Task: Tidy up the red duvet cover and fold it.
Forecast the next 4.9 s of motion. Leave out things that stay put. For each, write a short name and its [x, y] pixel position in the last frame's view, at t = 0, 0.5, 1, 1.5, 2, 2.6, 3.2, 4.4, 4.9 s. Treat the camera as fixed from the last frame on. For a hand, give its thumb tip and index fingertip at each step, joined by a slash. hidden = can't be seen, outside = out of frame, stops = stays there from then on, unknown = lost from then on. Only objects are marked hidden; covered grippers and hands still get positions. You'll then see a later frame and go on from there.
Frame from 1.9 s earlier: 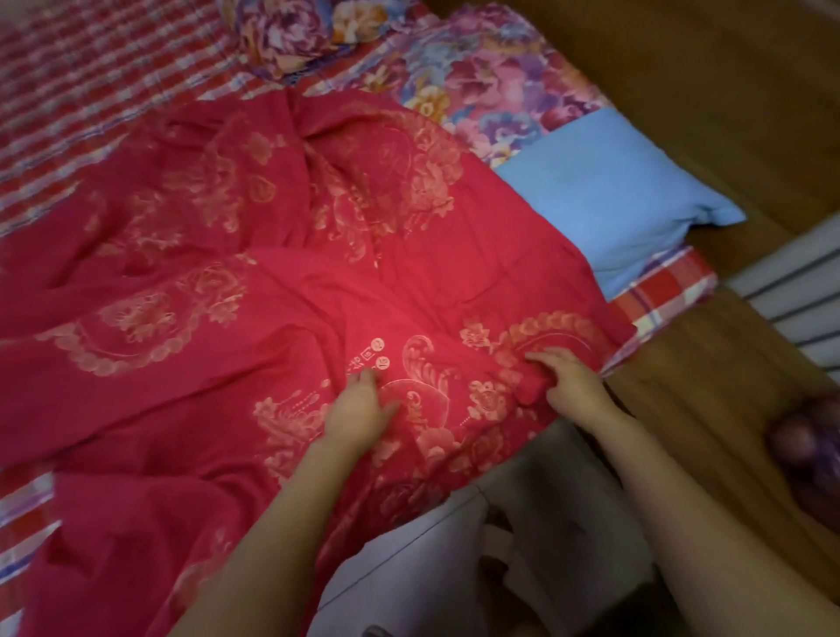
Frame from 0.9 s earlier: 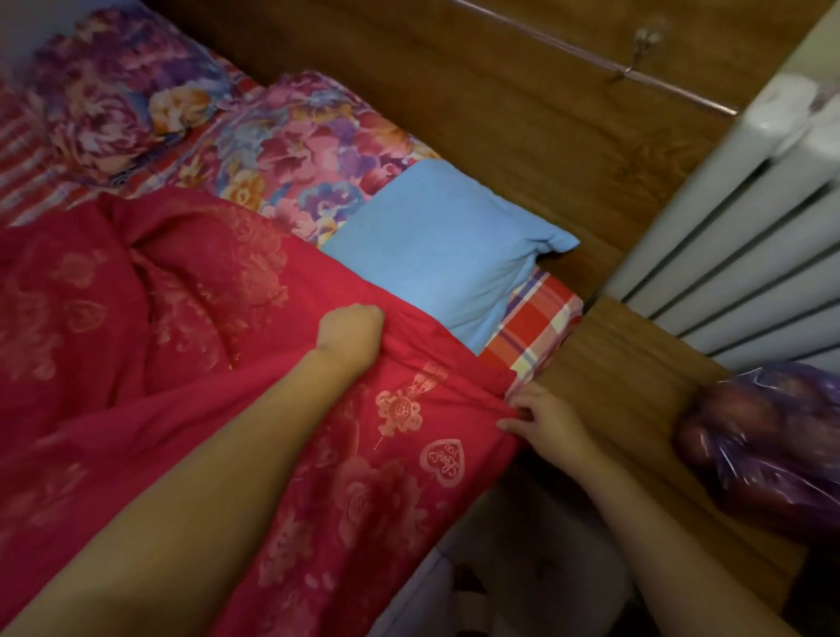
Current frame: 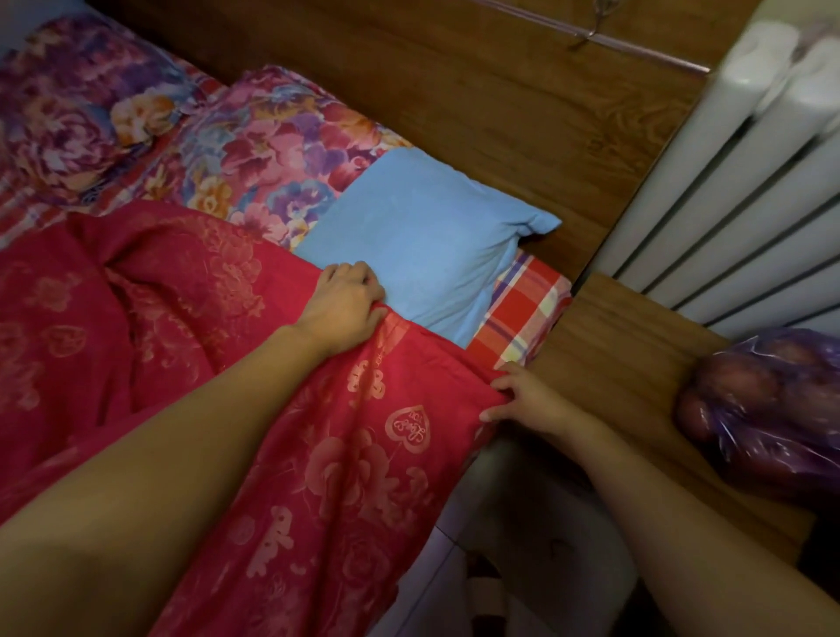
red duvet cover with gold floral pattern: [190, 368] [198, 356] [198, 362] [199, 341] [228, 345] [197, 431] [145, 474] [113, 503] [103, 527]
left hand: [387, 308]/[376, 301] [390, 336]/[371, 318] [393, 323]/[371, 324] [353, 289]/[332, 268] [354, 281]/[340, 279] [371, 360]/[345, 341] [344, 501]/[323, 510] outside/[326, 605] [305, 613]/[310, 617]
right hand: [477, 421]/[480, 405] [477, 396]/[487, 395] [476, 381]/[482, 378] [497, 351]/[506, 358] [493, 345]/[508, 347] [478, 393]/[483, 400] [462, 443]/[461, 438] [421, 504]/[417, 497] [413, 517]/[414, 513]

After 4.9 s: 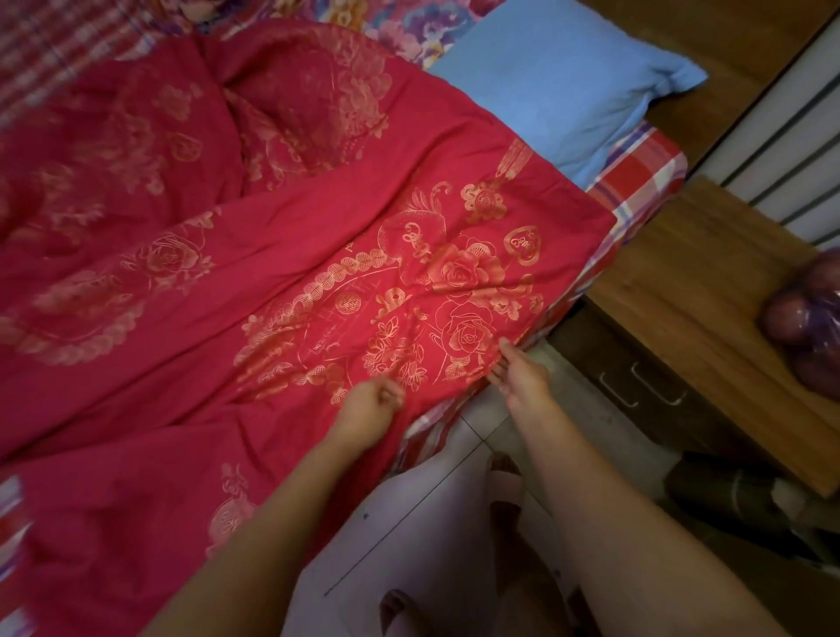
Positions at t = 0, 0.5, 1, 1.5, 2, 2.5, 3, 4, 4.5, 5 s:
red duvet cover with gold floral pattern: [236, 276] [238, 279] [238, 274] [247, 282] [218, 297] [170, 358] [146, 371] [185, 340] [188, 339] [165, 348]
left hand: [391, 397]/[399, 397] [368, 368]/[372, 365] [393, 397]/[397, 394] [411, 444]/[416, 442] [309, 519]/[262, 462] [230, 594]/[230, 636] [125, 544]/[129, 555] [231, 584]/[236, 574] [227, 566]/[242, 570] [219, 591]/[205, 606]
right hand: [496, 344]/[493, 348] [442, 365]/[449, 379] [447, 406]/[451, 420] [483, 371]/[480, 382] [457, 411]/[436, 424] [288, 536]/[297, 519] [353, 464]/[341, 455] [417, 451]/[416, 447] [430, 436]/[432, 439] [315, 509]/[326, 498]

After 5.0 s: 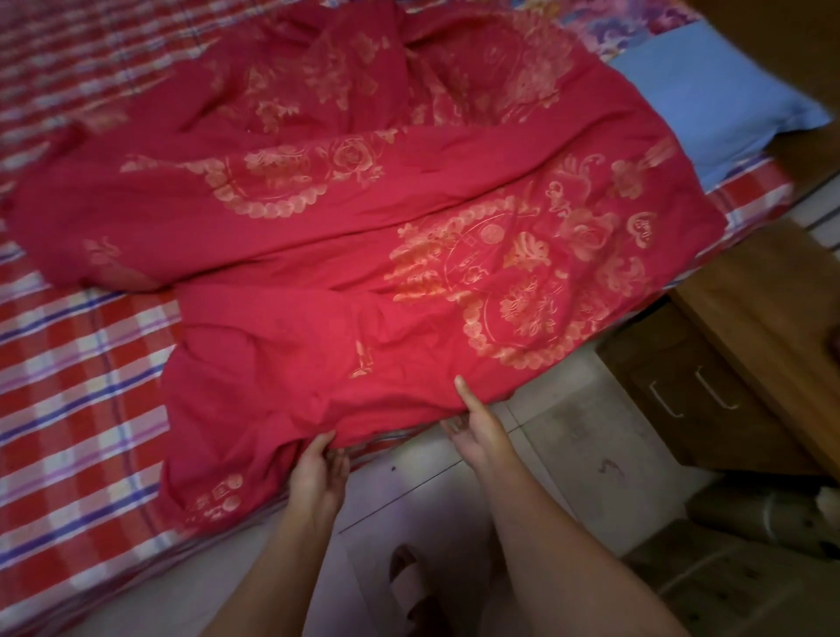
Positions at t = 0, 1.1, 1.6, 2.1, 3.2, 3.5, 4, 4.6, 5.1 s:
red duvet cover with gold floral pattern: [367, 210] [363, 221] [358, 217] [361, 221] [357, 220] [346, 233] [281, 268] [262, 276] [275, 258]
left hand: [339, 435]/[332, 439] [349, 405]/[330, 392] [347, 377]/[316, 382] [347, 362]/[331, 378] [274, 481]/[269, 508] [218, 498]/[238, 495] [145, 517]/[185, 495] [157, 478]/[137, 444] [166, 450]/[160, 463]
right hand: [449, 379]/[452, 379] [403, 431]/[410, 418] [411, 421]/[413, 406] [400, 423]/[408, 404] [361, 424]/[359, 425] [323, 452]/[322, 465] [244, 495]/[215, 440] [167, 505]/[164, 437] [193, 410]/[182, 402]

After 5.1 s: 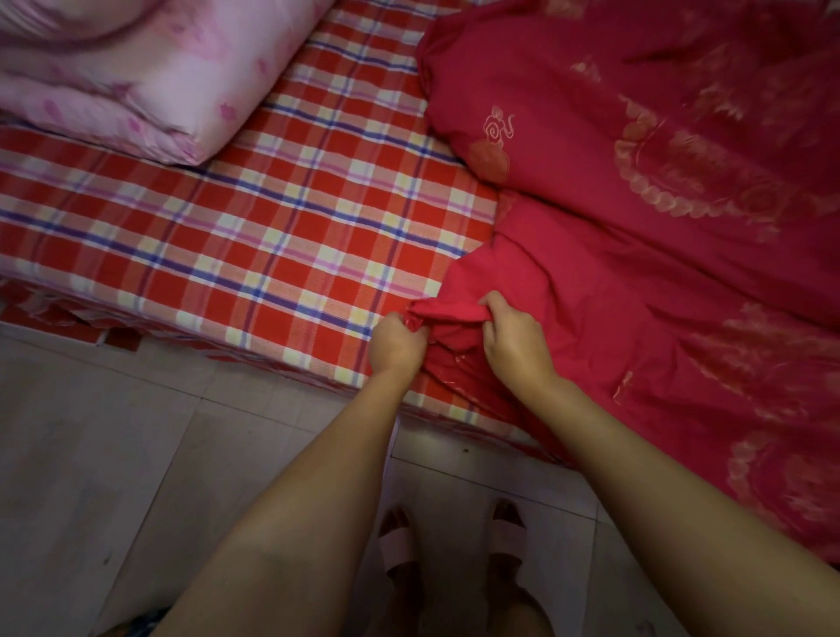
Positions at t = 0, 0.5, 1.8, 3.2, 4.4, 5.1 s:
red duvet cover with gold floral pattern: [696, 263] [700, 266] [689, 242] [633, 218] [696, 257] [741, 285]
left hand: [425, 324]/[408, 328] [411, 367]/[402, 367] [407, 332]/[412, 336] [361, 363]/[364, 358] [341, 358]/[358, 361] [355, 343]/[374, 345]
right hand: [489, 320]/[480, 304] [503, 303]/[493, 289] [475, 311]/[466, 303] [440, 246]/[438, 237] [528, 385]/[520, 370] [595, 434]/[609, 449]

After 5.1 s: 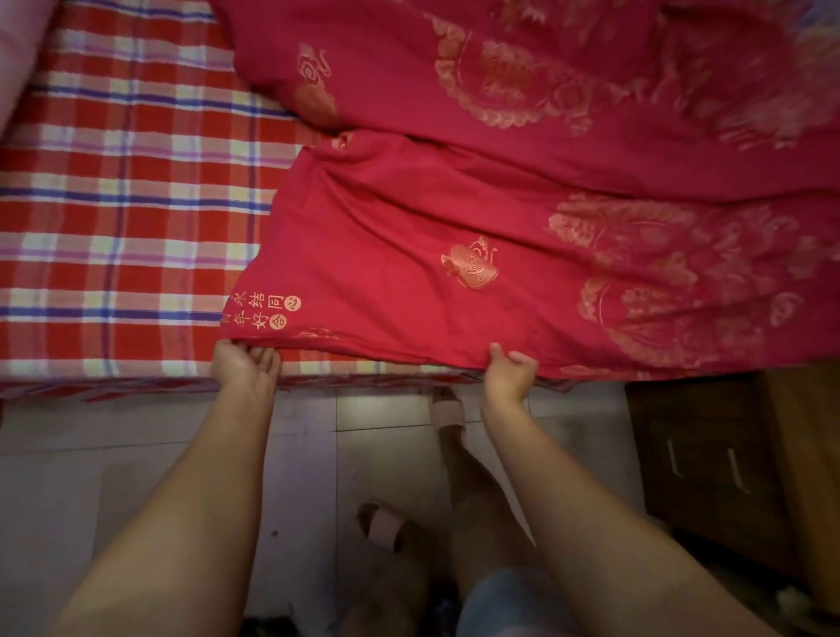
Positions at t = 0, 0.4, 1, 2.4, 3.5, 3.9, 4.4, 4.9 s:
red duvet cover with gold floral pattern: [564, 177] [570, 169] [575, 173] [436, 151] [354, 58] [396, 97] outside outside
left hand: [236, 332]/[259, 328] [280, 316]/[277, 326] [317, 325]/[311, 335] [170, 322]/[139, 304] [183, 184]/[154, 175] [269, 169]/[238, 162] [265, 140]/[244, 157] outside
right hand: [490, 344]/[504, 353] [544, 356]/[550, 362] [573, 358]/[579, 366] [249, 158]/[234, 165] outside [270, 23]/[283, 34] outside [337, 68]/[332, 68]

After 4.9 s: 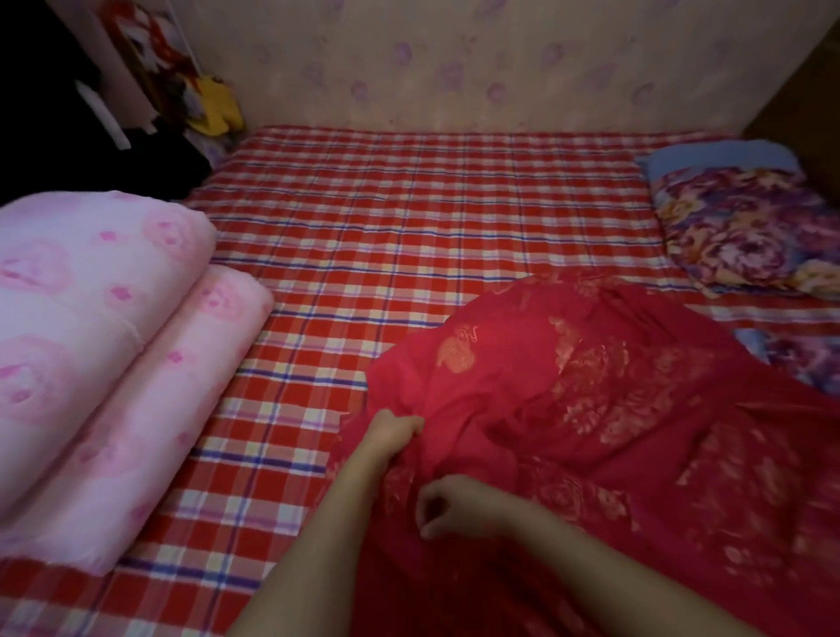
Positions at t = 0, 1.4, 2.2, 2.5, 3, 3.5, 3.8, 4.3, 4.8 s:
red duvet cover with gold floral pattern: [591, 460] [520, 388] [601, 477] [632, 501] [625, 514] [647, 522] [680, 532] [733, 562] [748, 575]
left hand: [422, 429]/[418, 432] [482, 428]/[435, 368] outside/[666, 545] outside/[701, 625] outside outside outside outside outside
right hand: [430, 537]/[425, 529] [490, 344]/[494, 321] outside outside [726, 570]/[729, 596] [776, 610]/[758, 616] [807, 512]/[786, 484] outside outside

